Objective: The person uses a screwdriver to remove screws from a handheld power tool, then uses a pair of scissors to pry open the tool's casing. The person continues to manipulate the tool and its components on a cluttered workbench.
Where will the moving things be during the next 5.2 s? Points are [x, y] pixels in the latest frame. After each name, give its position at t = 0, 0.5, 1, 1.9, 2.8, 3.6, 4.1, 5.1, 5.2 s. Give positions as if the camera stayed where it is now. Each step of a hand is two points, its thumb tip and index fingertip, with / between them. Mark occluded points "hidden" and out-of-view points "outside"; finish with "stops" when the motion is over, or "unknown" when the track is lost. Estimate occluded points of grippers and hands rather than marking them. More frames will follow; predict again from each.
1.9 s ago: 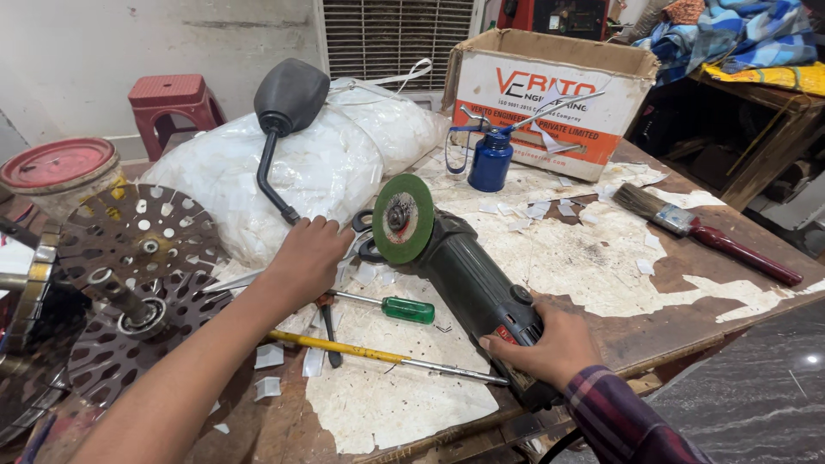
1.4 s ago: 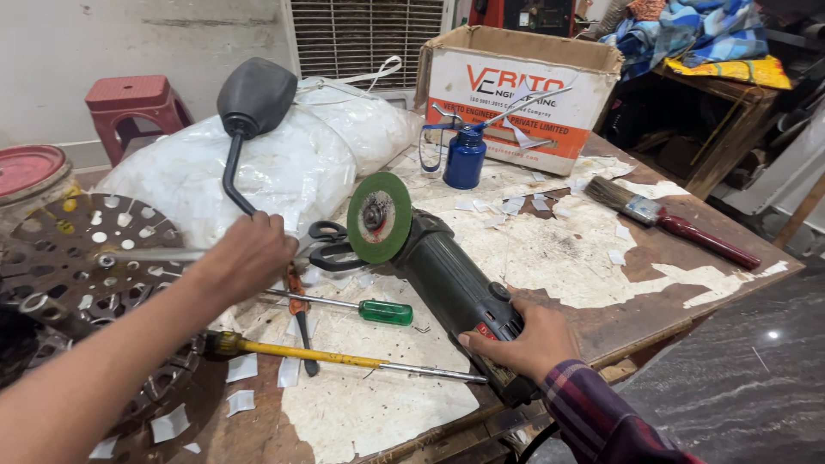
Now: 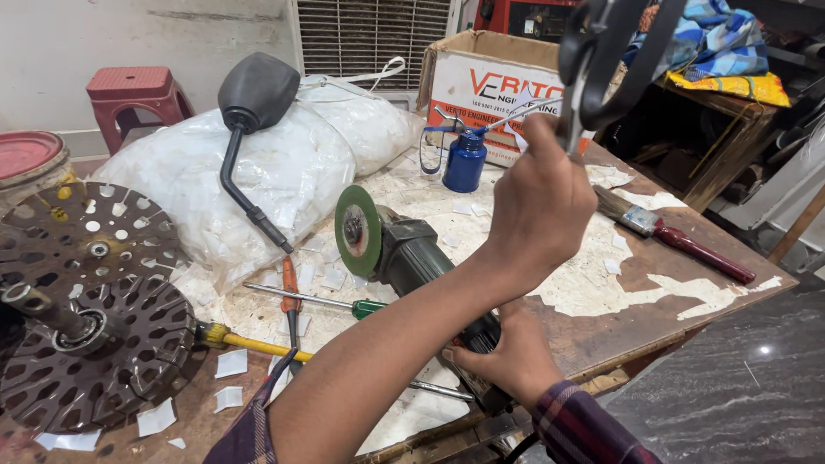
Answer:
large black-handled scissors: [576, 119] [590, 130] [574, 140] [569, 126] [556, 122] [554, 136] [588, 151] [576, 145] [580, 146]
left hand: [572, 157]/[555, 135] [620, 156]/[568, 147] [604, 153]/[569, 156] [578, 148]/[547, 140] [555, 141]/[535, 138] [562, 158]/[534, 141] [589, 173]/[569, 155] [577, 164]/[555, 140] [576, 165]/[553, 128]
right hand: [449, 353]/[478, 293] [447, 354]/[469, 307] [444, 359]/[490, 296] [442, 360]/[488, 333] [441, 358]/[480, 346] [441, 359]/[473, 339] [444, 360]/[473, 349] stops

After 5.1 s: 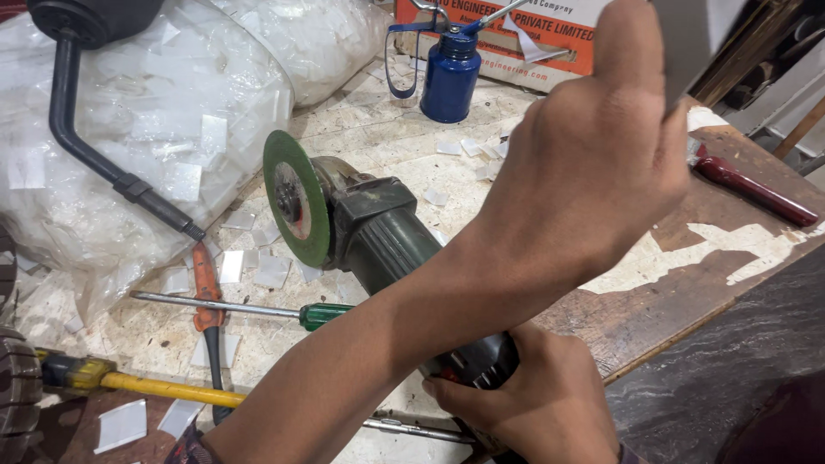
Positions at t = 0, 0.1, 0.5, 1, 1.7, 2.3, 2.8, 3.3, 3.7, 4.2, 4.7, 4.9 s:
large black-handled scissors: [686, 58] [694, 60] [685, 75] [701, 81] [648, 88] [674, 108] [715, 54] [798, 18] outside outside outside outside
left hand: [680, 97]/[642, 48] [677, 100]/[642, 23] [682, 104]/[660, 43] [694, 119]/[691, 42] [712, 147]/[693, 125] [700, 135]/[687, 127] outside outside outside/[700, 19] outside/[680, 55] outside/[726, 56] outside/[668, 76]
right hand: [441, 391]/[477, 349] [444, 392]/[477, 349] [442, 392]/[470, 342] [441, 393]/[471, 343] [438, 386]/[477, 347] [426, 369]/[479, 304] [425, 367]/[471, 310] [428, 369]/[480, 332] [432, 367]/[482, 345] [417, 368]/[481, 321] [428, 372]/[484, 306] [426, 373]/[482, 310]

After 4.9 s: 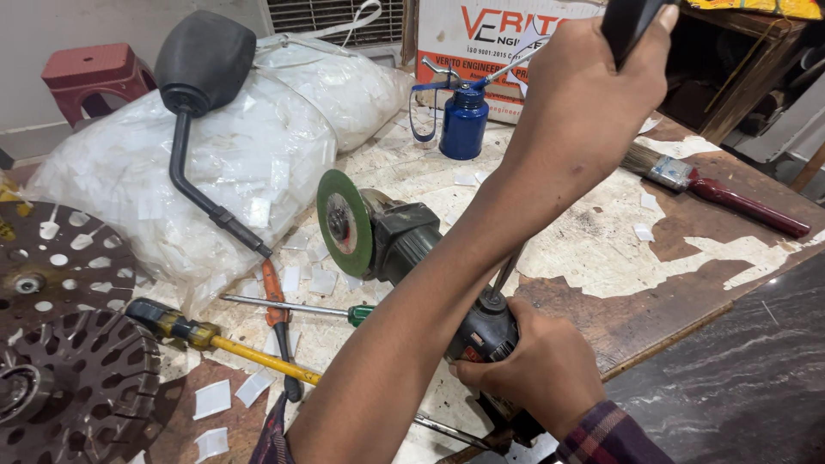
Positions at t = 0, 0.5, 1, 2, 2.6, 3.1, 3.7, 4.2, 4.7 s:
large black-handled scissors: [621, 45] [627, 41] [664, 59] [662, 55] [718, 79] hidden hidden hidden hidden
angle grinder with green disc: [423, 264] [420, 263] [417, 261] [417, 257] [424, 284] [419, 277] [419, 284] stops
left hand: [672, 24]/[630, 111] [652, 26]/[635, 61] [698, 39]/[675, 63] [695, 36]/[674, 36] [719, 102]/[709, 109] [680, 135]/[664, 129] [705, 147]/[684, 142] [702, 151]/[680, 147] [711, 147]/[691, 148]
right hand: [453, 369]/[501, 315] [455, 372]/[502, 322] [453, 366]/[501, 311] [455, 365]/[498, 311] [458, 384]/[488, 342] [451, 383]/[472, 334] [466, 394]/[481, 338] [472, 401]/[485, 335] [473, 397]/[491, 334]

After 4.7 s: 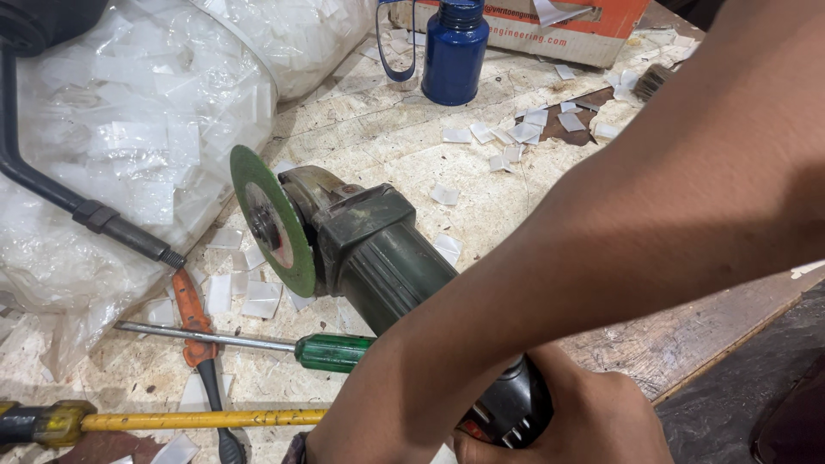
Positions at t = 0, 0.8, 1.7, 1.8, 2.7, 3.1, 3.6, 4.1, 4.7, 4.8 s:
angle grinder with green disc: [402, 286] [408, 284] [436, 317] [437, 312] [436, 307] [438, 312] [425, 299] [421, 294] [412, 287] [408, 283]
right hand: [477, 439]/[497, 345] [445, 420]/[509, 320] [463, 413]/[525, 272] [464, 410]/[513, 286] [466, 400]/[512, 321] [469, 397]/[538, 284] [460, 397]/[524, 284] [468, 396]/[509, 297] [464, 398]/[506, 295] [457, 410]/[507, 295]

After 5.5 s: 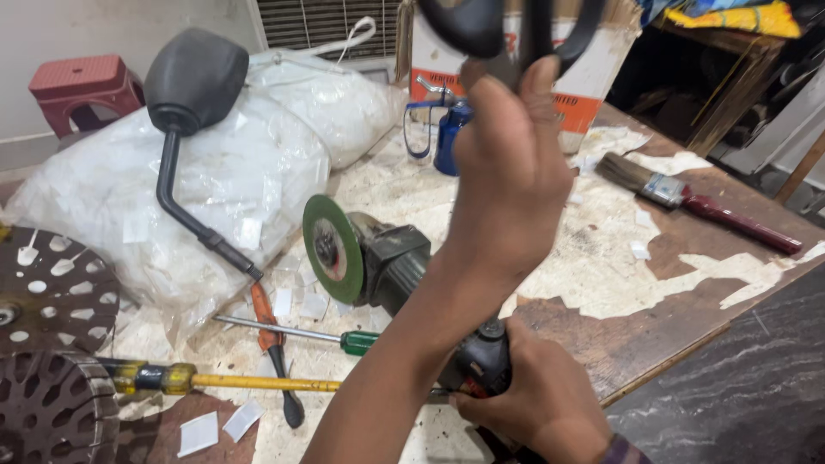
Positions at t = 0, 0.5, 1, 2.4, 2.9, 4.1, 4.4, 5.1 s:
large black-handled scissors: [516, 67] [581, 69] [586, 70] [632, 69] [622, 126] [583, 78] [597, 74] [567, 85]
angle grinder with green disc: [419, 290] [417, 287] [416, 290] [413, 290] [414, 293] [414, 294] [419, 298] [425, 306]
left hand: [558, 73]/[535, 104] [607, 78]/[580, 67] [622, 89]/[602, 88] [652, 95]/[639, 71] [662, 99]/[677, 52] [617, 93]/[582, 61] [635, 79]/[598, 88] [606, 84]/[574, 66]
right hand: [454, 406]/[500, 349] [462, 409]/[504, 342] [462, 412]/[503, 343] [456, 413]/[484, 365] [462, 416]/[498, 371] [443, 407]/[479, 340] [465, 381]/[470, 319] outside/[718, 24]

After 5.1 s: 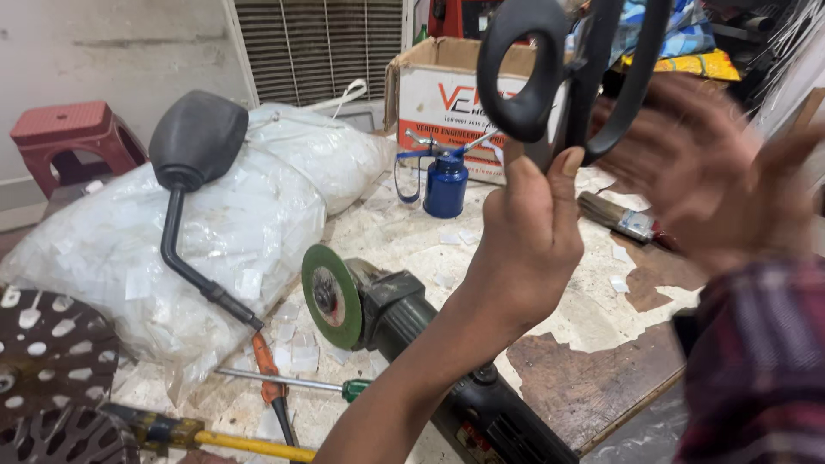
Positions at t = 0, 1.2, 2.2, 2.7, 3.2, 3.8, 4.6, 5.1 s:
large black-handled scissors: [544, 148] [568, 136] [573, 157] [571, 134] hidden hidden [512, 346] [589, 276]
left hand: [577, 149]/[549, 132] [590, 157]/[612, 135] [601, 157]/[620, 125] [586, 166]/[604, 137] [617, 198]/[610, 176] [618, 190]/[620, 197] [628, 179]/[639, 210] [617, 193]/[654, 189]
right hand: [807, 141]/[663, 94] [581, 123]/[558, 118] [596, 137]/[578, 132] [600, 158]/[585, 155] [602, 187]/[590, 185] [607, 201]/[596, 202] [615, 206]/[603, 209] [620, 185]/[609, 191]

